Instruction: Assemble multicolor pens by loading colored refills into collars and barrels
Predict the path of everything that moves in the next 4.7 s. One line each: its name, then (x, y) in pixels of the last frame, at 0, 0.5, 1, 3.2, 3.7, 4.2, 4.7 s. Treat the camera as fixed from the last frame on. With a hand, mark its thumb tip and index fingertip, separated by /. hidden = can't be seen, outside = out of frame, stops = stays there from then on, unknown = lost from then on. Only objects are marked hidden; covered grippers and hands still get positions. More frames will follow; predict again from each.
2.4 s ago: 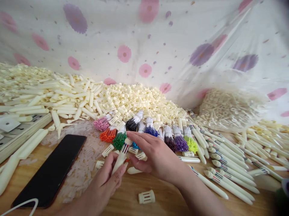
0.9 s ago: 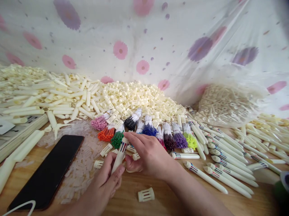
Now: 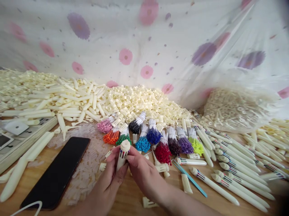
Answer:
assembled cream multicolor pen: (123, 156) (122, 157) (121, 155) (131, 167) (140, 153) stops
left hand: (124, 162)/(123, 148) (122, 162)/(120, 148) (124, 163)/(124, 151) (116, 154)/(121, 137) (113, 153)/(116, 138) (116, 155)/(120, 142) (116, 155)/(120, 143)
right hand: (127, 159)/(110, 160) (130, 176)/(110, 159) (123, 160)/(113, 150) unknown

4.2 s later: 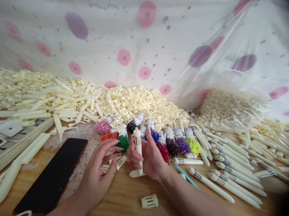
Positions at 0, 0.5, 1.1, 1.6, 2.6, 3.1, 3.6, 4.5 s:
assembled cream multicolor pen: (139, 152) (139, 154) (150, 154) (147, 154) (140, 148) (140, 148) (191, 130) hidden
cream pen barrel with slotted collar: (136, 173) (136, 173) (136, 173) (136, 173) (136, 173) (136, 173) (136, 173) (153, 174)
left hand: (114, 155)/(118, 142) (114, 156)/(118, 144) (114, 157)/(120, 149) (115, 156)/(121, 148) (115, 156)/(120, 148) (114, 156)/(120, 148) (109, 152)/(113, 145) (143, 174)/(148, 165)
right hand: (144, 128)/(132, 148) (150, 127)/(139, 153) (158, 124)/(158, 154) (153, 124)/(154, 154) (154, 127)/(137, 139) (152, 123)/(141, 139) (181, 128)/(184, 123) (174, 137)/(180, 147)

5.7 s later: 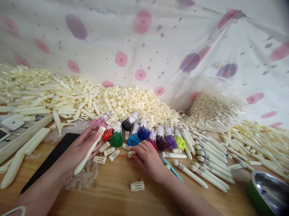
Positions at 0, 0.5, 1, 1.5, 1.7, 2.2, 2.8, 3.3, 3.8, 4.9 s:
cream pen barrel with slotted collar: (89, 151) (71, 140) (75, 141) (86, 142) (85, 141) (108, 147) (109, 150) (108, 147) (108, 148) (108, 150)
pink-tipped refill: hidden hidden hidden (98, 120) (95, 119) (132, 132) (122, 146) hidden hidden hidden
left hand: (103, 133)/(101, 128) (83, 121)/(83, 129) (87, 122)/(88, 133) (89, 128)/(92, 127) (90, 125)/(93, 128) (113, 151)/(115, 146) (108, 152)/(110, 150) (111, 149)/(111, 148) (113, 151)/(115, 149) (116, 154)/(117, 150)
right hand: (132, 153)/(130, 153) (110, 129)/(112, 130) (97, 120)/(97, 121) (93, 132)/(95, 131) (95, 127)/(90, 126) (145, 127)/(147, 123) (134, 160)/(128, 145) (120, 150)/(116, 149) (119, 144)/(120, 148) (120, 147)/(119, 148)

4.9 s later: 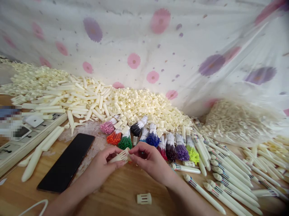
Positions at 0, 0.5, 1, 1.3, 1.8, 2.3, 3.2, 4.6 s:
cream pen barrel with slotted collar: (117, 158) (101, 150) (103, 151) (106, 151) (119, 154) (119, 156) (122, 159) (112, 156)
orange-tipped refill: hidden hidden hidden (126, 130) (141, 142) (130, 148) hidden hidden
left hand: (125, 161)/(126, 156) (104, 135)/(104, 138) (104, 139)/(106, 138) (114, 139)/(113, 140) (125, 155)/(126, 149) (125, 156)/(129, 152) (126, 162)/(131, 156) (115, 141)/(121, 145)
right hand: (129, 155)/(128, 156) (120, 138)/(117, 138) (110, 140)/(112, 141) (132, 133)/(127, 132) (151, 135)/(152, 134) (132, 148)/(131, 149) (133, 159)/(131, 166) (124, 147)/(120, 145)

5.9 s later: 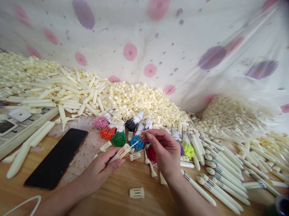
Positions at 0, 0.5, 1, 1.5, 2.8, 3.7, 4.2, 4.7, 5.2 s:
cream pen barrel with slotted collar: (117, 156) (119, 157) (119, 157) (118, 157) (116, 161) (114, 157) (115, 155) (128, 168) (127, 175)
green-tipped refill: (136, 143) (139, 143) (136, 144) (134, 146) (124, 164) (124, 157) (126, 164) (129, 173) (132, 182)
light blue tweezers: hidden hidden hidden hidden hidden hidden (179, 181) (174, 162) (157, 180)
left hand: (121, 159)/(127, 148) (121, 160)/(128, 149) (121, 159)/(126, 149) (122, 159)/(126, 149) (114, 159)/(120, 158) (120, 158)/(120, 155) (121, 161)/(121, 153) (127, 171)/(131, 164) (125, 177)/(132, 171)
right hand: (148, 136)/(148, 133) (151, 133)/(151, 131) (147, 136)/(147, 133) (141, 139)/(141, 137) (141, 167)/(135, 164) (136, 159)/(133, 157) (172, 165)/(174, 168) (178, 166)/(175, 167) (163, 184)/(156, 178)

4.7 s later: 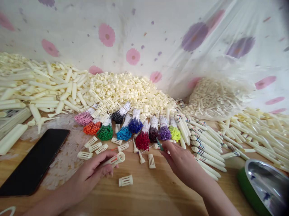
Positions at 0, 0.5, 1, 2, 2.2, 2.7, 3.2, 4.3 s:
cream pen barrel with slotted collar: (113, 161) (110, 167) (111, 170) (114, 171) (112, 168) (103, 150) (94, 152) (91, 152)
green-tipped refill: (113, 165) (116, 174) (118, 177) (121, 175) (119, 172) hidden hidden hidden
light blue tweezers: (161, 147) (138, 168) (132, 175) (136, 169) (144, 161) (138, 156) (137, 165) (137, 165)
left hand: (112, 163)/(117, 156) (109, 170)/(115, 163) (112, 173)/(117, 166) (112, 175)/(122, 166) (111, 173)/(117, 164) (106, 153)/(106, 148) (102, 143)/(100, 140) (101, 141)/(100, 139)
right hand: (164, 151)/(161, 152) (142, 170)/(137, 166) (138, 177)/(142, 182) (140, 170)/(139, 172) (143, 166)/(139, 162) (136, 162)/(134, 161) (132, 148)/(136, 151) (116, 117)/(116, 118)

